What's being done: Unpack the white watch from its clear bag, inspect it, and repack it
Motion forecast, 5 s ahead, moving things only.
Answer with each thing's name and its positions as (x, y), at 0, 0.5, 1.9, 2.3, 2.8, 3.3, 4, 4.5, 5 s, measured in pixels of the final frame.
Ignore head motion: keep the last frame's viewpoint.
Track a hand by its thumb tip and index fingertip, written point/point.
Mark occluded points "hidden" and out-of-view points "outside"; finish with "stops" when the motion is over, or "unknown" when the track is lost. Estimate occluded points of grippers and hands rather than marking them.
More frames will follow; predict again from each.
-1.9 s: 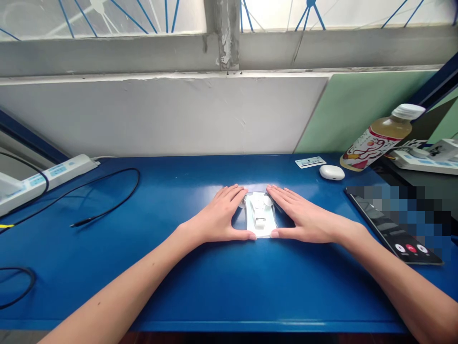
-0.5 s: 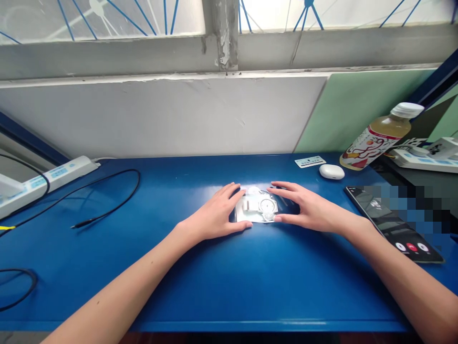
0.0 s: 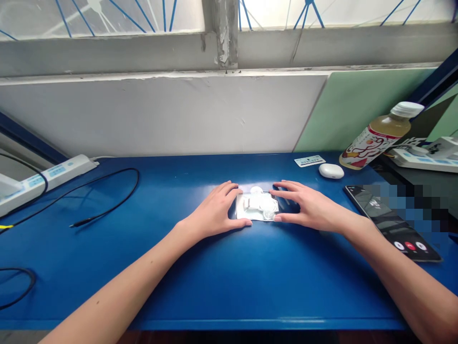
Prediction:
white wristwatch: (263, 204) (263, 204) (262, 204) (260, 192) hidden hidden hidden hidden hidden
clear plastic bag with white card and round tag: (257, 206) (257, 206) (257, 208) (257, 193) (265, 196) (261, 211) (257, 211) stops
left hand: (252, 225)/(245, 194) (251, 227)/(244, 193) (250, 223)/(249, 196) (248, 203)/(249, 189) (252, 221)/(250, 170) (251, 233)/(255, 199) (250, 230)/(250, 197) (246, 233)/(245, 196) (256, 219)/(252, 189)
right hand: (275, 219)/(269, 193) (276, 221)/(267, 190) (278, 230)/(264, 195) (284, 194)/(272, 192) (288, 182)/(282, 188) (273, 196)/(271, 206) (277, 227)/(266, 196) (278, 229)/(268, 198) (268, 218)/(263, 197)

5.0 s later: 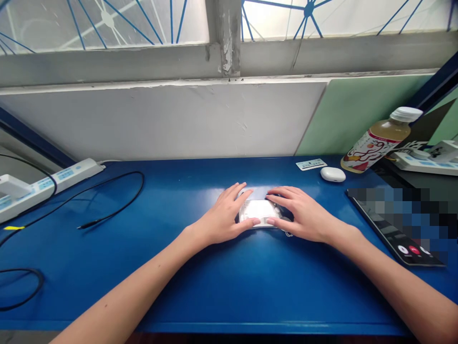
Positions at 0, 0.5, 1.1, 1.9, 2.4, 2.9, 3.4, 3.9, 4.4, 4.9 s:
white wristwatch: hidden hidden hidden (276, 215) (284, 215) (283, 208) (304, 191) (291, 194) (268, 171) (257, 182)
clear plastic bag with white card and round tag: (259, 213) (259, 214) (257, 215) (257, 214) (256, 214) (256, 213) (255, 214) (254, 213) (241, 206) (241, 206)
left hand: (259, 222)/(255, 192) (256, 226)/(257, 198) (251, 223)/(252, 204) (257, 228)/(254, 201) (257, 230)/(255, 201) (255, 228)/(255, 204) (256, 230)/(252, 201) (262, 226)/(249, 185) (259, 202)/(265, 218) (267, 206)/(280, 221)
right hand: (271, 221)/(265, 200) (281, 209)/(260, 196) (282, 211)/(270, 211) (281, 218)/(273, 212) (282, 223)/(273, 207) (289, 213)/(276, 206) (315, 190)/(301, 184) (300, 198)/(288, 186) (247, 181)/(262, 179) (256, 162)/(231, 172)

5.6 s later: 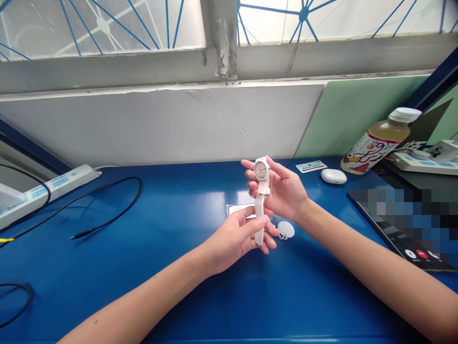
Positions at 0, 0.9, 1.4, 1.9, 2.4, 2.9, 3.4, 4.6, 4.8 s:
white wristwatch: (261, 174) (271, 162) (252, 187) (259, 196) (258, 199) (257, 199) (255, 191) (288, 209) (284, 209)
clear plastic bag with white card and round tag: (242, 211) (242, 211) (242, 211) (242, 211) (242, 211) (242, 211) (242, 211) (256, 213) (257, 213)
left hand: (270, 214)/(274, 216) (260, 202)/(280, 218) (262, 204)/(268, 202) (274, 216)/(277, 218) (271, 211)/(275, 225) (272, 213)/(279, 222) (260, 209)/(263, 214) (260, 223)/(259, 200) (261, 225)/(261, 203)
right hand: (263, 158)/(244, 161) (275, 152)/(264, 150) (245, 177)/(237, 183) (253, 178)/(237, 174) (251, 191)/(233, 176) (263, 156)/(233, 169) (263, 168)/(241, 169) (301, 213)/(296, 210) (295, 216)/(290, 210)

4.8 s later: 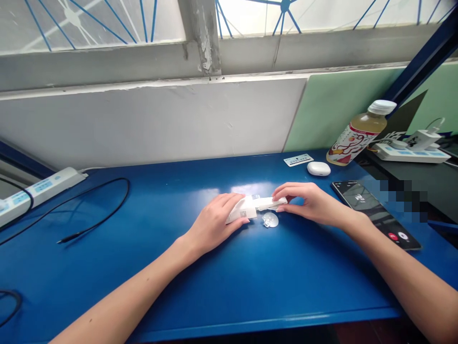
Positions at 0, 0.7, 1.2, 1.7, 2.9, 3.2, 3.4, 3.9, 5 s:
white wristwatch: (268, 204) (266, 209) (262, 209) (259, 211) hidden hidden hidden hidden hidden
right hand: (279, 209)/(274, 204) (268, 214)/(261, 210) (268, 214)/(264, 211) (272, 214)/(267, 215) (265, 224)/(255, 212) (266, 225)/(253, 213) (267, 225)/(254, 214) (266, 225)/(251, 212) (269, 210)/(253, 203)

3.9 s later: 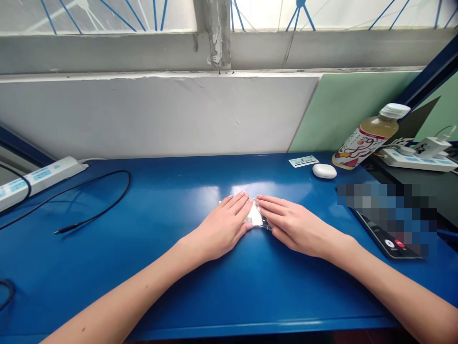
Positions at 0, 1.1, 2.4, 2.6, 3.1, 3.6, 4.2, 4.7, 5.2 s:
white wristwatch: hidden hidden hidden hidden hidden hidden (266, 219) (260, 209) (260, 213)
clear plastic bag with white card and round tag: (253, 214) (254, 214) (251, 214) (252, 215) (251, 216) (254, 218) (263, 221) (260, 221) (263, 222)
left hand: (253, 225)/(255, 203) (255, 227)/(258, 201) (254, 228)/(257, 206) (253, 229)/(256, 206) (252, 228)/(256, 206) (254, 231)/(257, 207) (259, 239)/(272, 219) (256, 215)/(252, 215) (240, 207)/(242, 207)
right hand: (271, 225)/(255, 211) (275, 210)/(258, 202) (264, 222)/(256, 213) (264, 221)/(254, 211) (263, 225)/(252, 215) (269, 212)/(259, 206) (282, 211)/(282, 206) (272, 198)/(270, 197) (272, 198)/(269, 197)

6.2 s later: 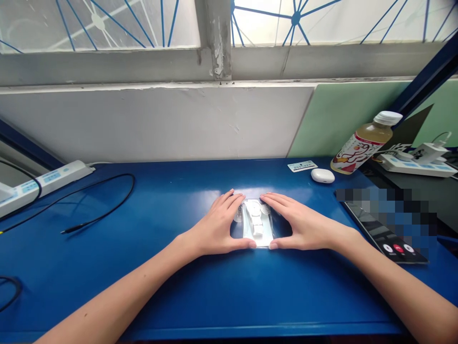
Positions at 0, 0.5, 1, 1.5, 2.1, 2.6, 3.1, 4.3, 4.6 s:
left hand: (255, 246)/(247, 198) (256, 258)/(252, 200) (255, 258)/(248, 199) (255, 257)/(245, 197) (246, 218)/(241, 202) (245, 221)/(242, 204) (246, 220)/(244, 201) (254, 250)/(244, 200) (254, 252)/(244, 198)

